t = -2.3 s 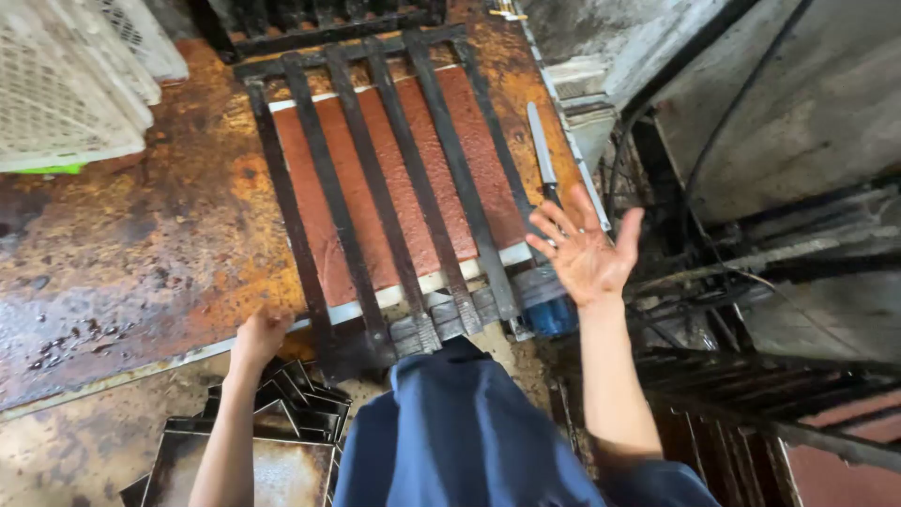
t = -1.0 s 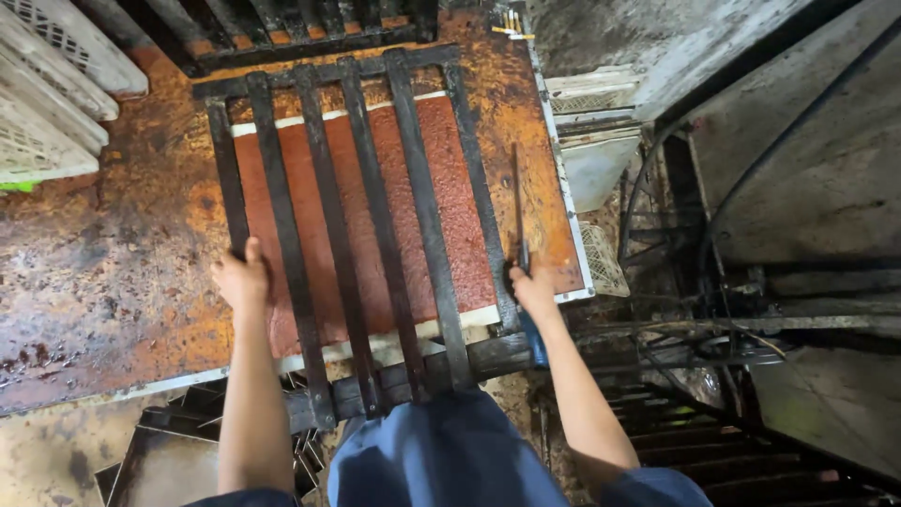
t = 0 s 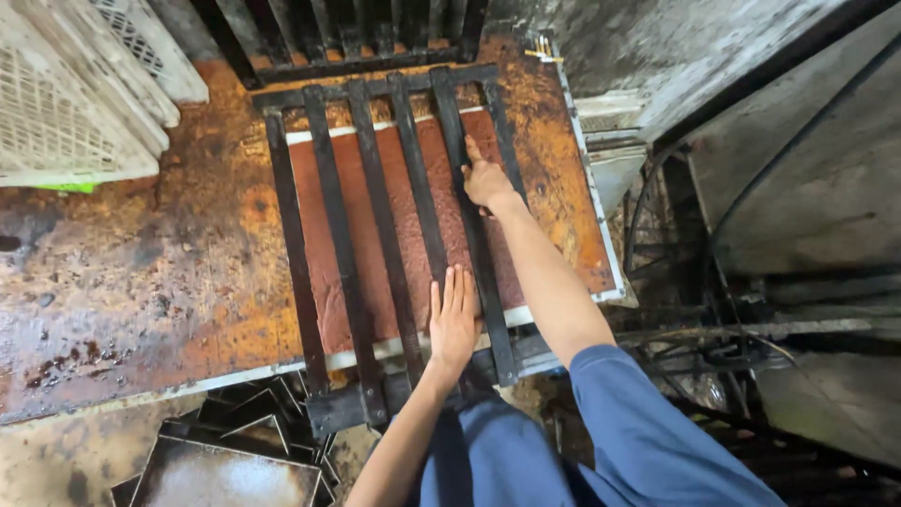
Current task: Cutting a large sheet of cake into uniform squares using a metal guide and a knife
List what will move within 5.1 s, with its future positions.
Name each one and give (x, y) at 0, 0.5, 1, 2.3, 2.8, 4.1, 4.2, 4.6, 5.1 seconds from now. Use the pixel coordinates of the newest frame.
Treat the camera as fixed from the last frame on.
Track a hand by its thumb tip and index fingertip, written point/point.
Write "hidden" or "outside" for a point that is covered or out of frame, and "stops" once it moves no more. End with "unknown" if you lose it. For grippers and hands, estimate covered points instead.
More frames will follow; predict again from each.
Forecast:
long knife with black handle: (469, 169) (475, 198) (477, 209) (484, 260) (496, 294) (425, 182) (424, 177) (424, 186) (429, 204)
black slatted metal cutting guide: (398, 232) (400, 234) (399, 236) (394, 241) (392, 239) (393, 254) (393, 254) (393, 253) (394, 241)
left hand: (479, 325)/(467, 274) (477, 324)/(466, 274) (480, 326)/(466, 275) (479, 318)/(464, 273) (476, 315)/(463, 271) (440, 336)/(425, 290) stops
right hand: (464, 167)/(467, 139) (468, 193)/(472, 165) (471, 209)/(475, 178) (471, 283)/(475, 240) (490, 315)/(497, 275) (413, 191)/(418, 158) (406, 192)/(413, 155) (408, 192)/(414, 158) (418, 207)/(422, 174)

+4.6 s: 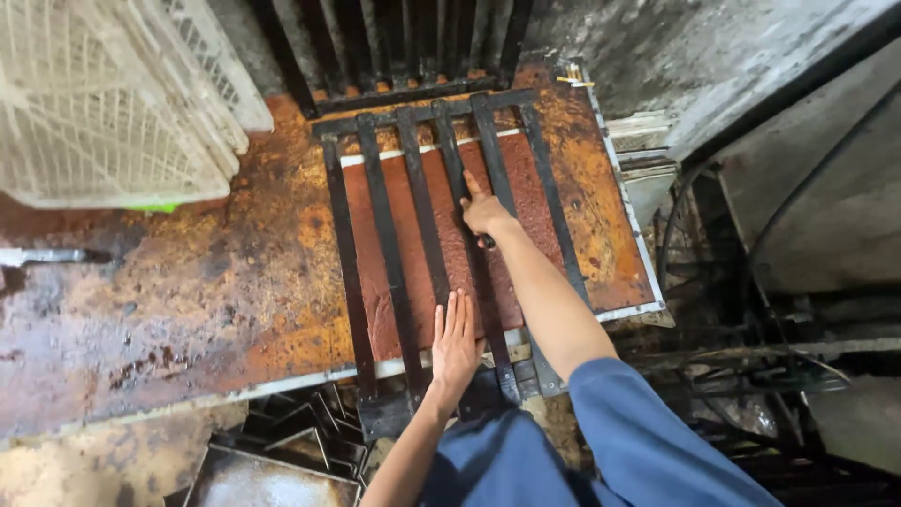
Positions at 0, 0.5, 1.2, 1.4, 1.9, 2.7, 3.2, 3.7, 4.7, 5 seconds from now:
long knife with black handle: (470, 197) (474, 214) (480, 229) (490, 274) (497, 319) (492, 313) (506, 377) (502, 271) (424, 207) (425, 224)
left hand: (484, 342)/(469, 298) (483, 337)/(469, 293) (482, 336)/(469, 294) (483, 332)/(470, 292) (483, 330)/(468, 292) (483, 328)/(468, 291) (484, 328)/(469, 290) (443, 352)/(428, 300) (442, 353)/(423, 307) (440, 351)/(423, 306)
right hand: (457, 202)/(462, 171) (466, 216)/(469, 186) (472, 229)/(475, 201) (482, 288)/(484, 249) (491, 336)/(495, 296) (476, 328)/(481, 285) (499, 399)/(503, 356) (505, 325)/(517, 306) (414, 210)/(418, 183) (416, 224)/(418, 193)

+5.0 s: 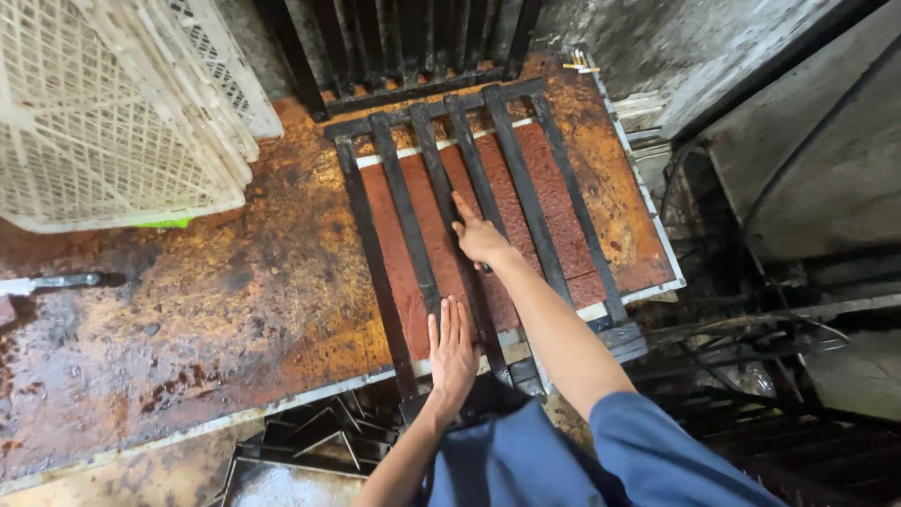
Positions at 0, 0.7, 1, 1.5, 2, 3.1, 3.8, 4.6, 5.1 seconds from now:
long knife with black handle: (462, 224) (471, 256) (477, 273) (488, 316) (502, 355) (506, 381) (486, 310) (410, 208) (410, 209)
left hand: (479, 348)/(461, 305) (480, 344)/(462, 304) (481, 345)/(462, 303) (478, 342)/(462, 303) (479, 342)/(461, 303) (480, 340)/(460, 302) (432, 372)/(424, 324) (396, 235)/(389, 208) (393, 198)/(384, 175)
right hand: (453, 224)/(451, 194) (465, 260)/(461, 227) (474, 280)/(473, 250) (476, 335)/(476, 292) (496, 372)/(495, 333) (499, 401)/(497, 357) (476, 364)/(489, 315) (398, 212)/(401, 179) (394, 212)/(397, 177)

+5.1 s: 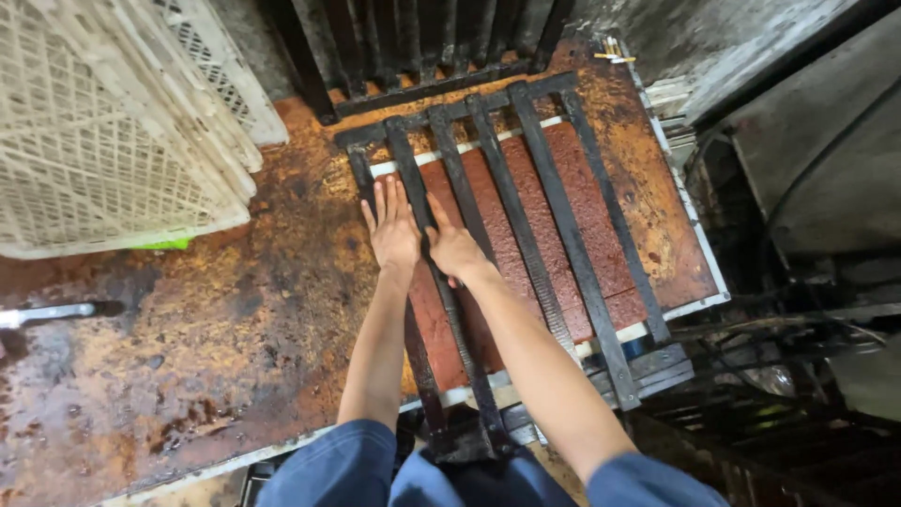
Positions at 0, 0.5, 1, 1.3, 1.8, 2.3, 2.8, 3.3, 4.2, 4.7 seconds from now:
long knife with black handle: (435, 230) (444, 248) (452, 279) (455, 289) (459, 296) (462, 323) (488, 363) (464, 306) (503, 410) (513, 431)
left hand: (409, 208)/(399, 182) (412, 206)/(401, 182) (410, 208)/(400, 183) (410, 207)/(401, 181) (431, 278)/(423, 250) (432, 281)/(421, 253) (449, 326)/(431, 299) stops
right hand: (418, 234)/(419, 192) (433, 249)/(435, 212) (441, 290)/(442, 249) (450, 297)/(451, 254) (443, 303)/(446, 261) (458, 348)/(460, 302) (482, 376)/(494, 357) (457, 313)/(475, 315) (507, 453)/(526, 464) (507, 463)/(518, 473)

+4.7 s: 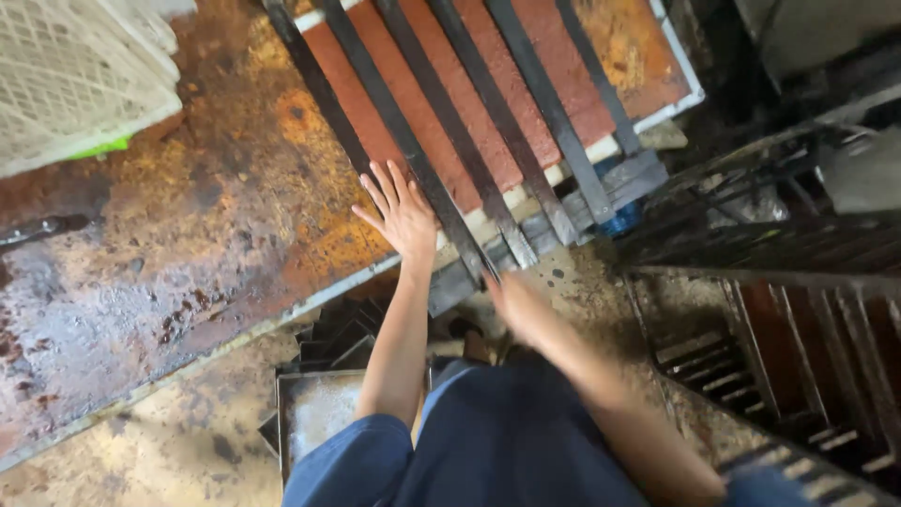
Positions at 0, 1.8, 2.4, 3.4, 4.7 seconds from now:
long knife with black handle: (487, 268) (604, 73) (612, 72) (562, 48) (462, 226)
black slatted metal cutting guide: (467, 110) hidden outside stops
right hand: (484, 295)/(498, 305) (580, 117)/(582, 116) (616, 140)/(628, 121) (601, 103)/(600, 98) (508, 246)/(476, 227)

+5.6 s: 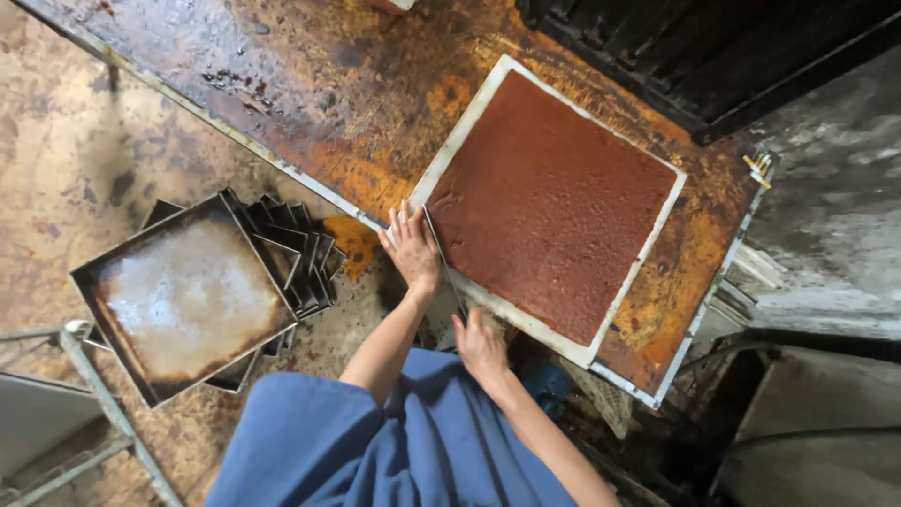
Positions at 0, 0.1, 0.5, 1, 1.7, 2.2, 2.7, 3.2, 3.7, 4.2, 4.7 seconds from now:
long knife with black handle: (446, 270) (442, 269) (439, 260) (445, 275) (447, 279) (467, 243) (459, 224) (449, 201) (459, 229) (459, 234) (462, 244)
left hand: (424, 224)/(419, 209) (425, 224)/(419, 210) (424, 223)/(418, 209) (424, 224)/(415, 210) (413, 223)/(406, 211) (433, 209)/(417, 188) (445, 197)/(437, 172) (444, 197)/(435, 173) (444, 196)/(436, 173) (443, 196)/(435, 174) (452, 223)/(442, 197)
right hand: (449, 316)/(468, 311) (452, 316)/(469, 311) (449, 306)/(463, 304) (453, 324)/(468, 323) (455, 330)/(466, 326) (474, 290)/(486, 288) (466, 264)/(480, 268) (453, 238)/(466, 249) (462, 264)/(477, 272) (464, 270)/(477, 282) (468, 282)/(480, 292)

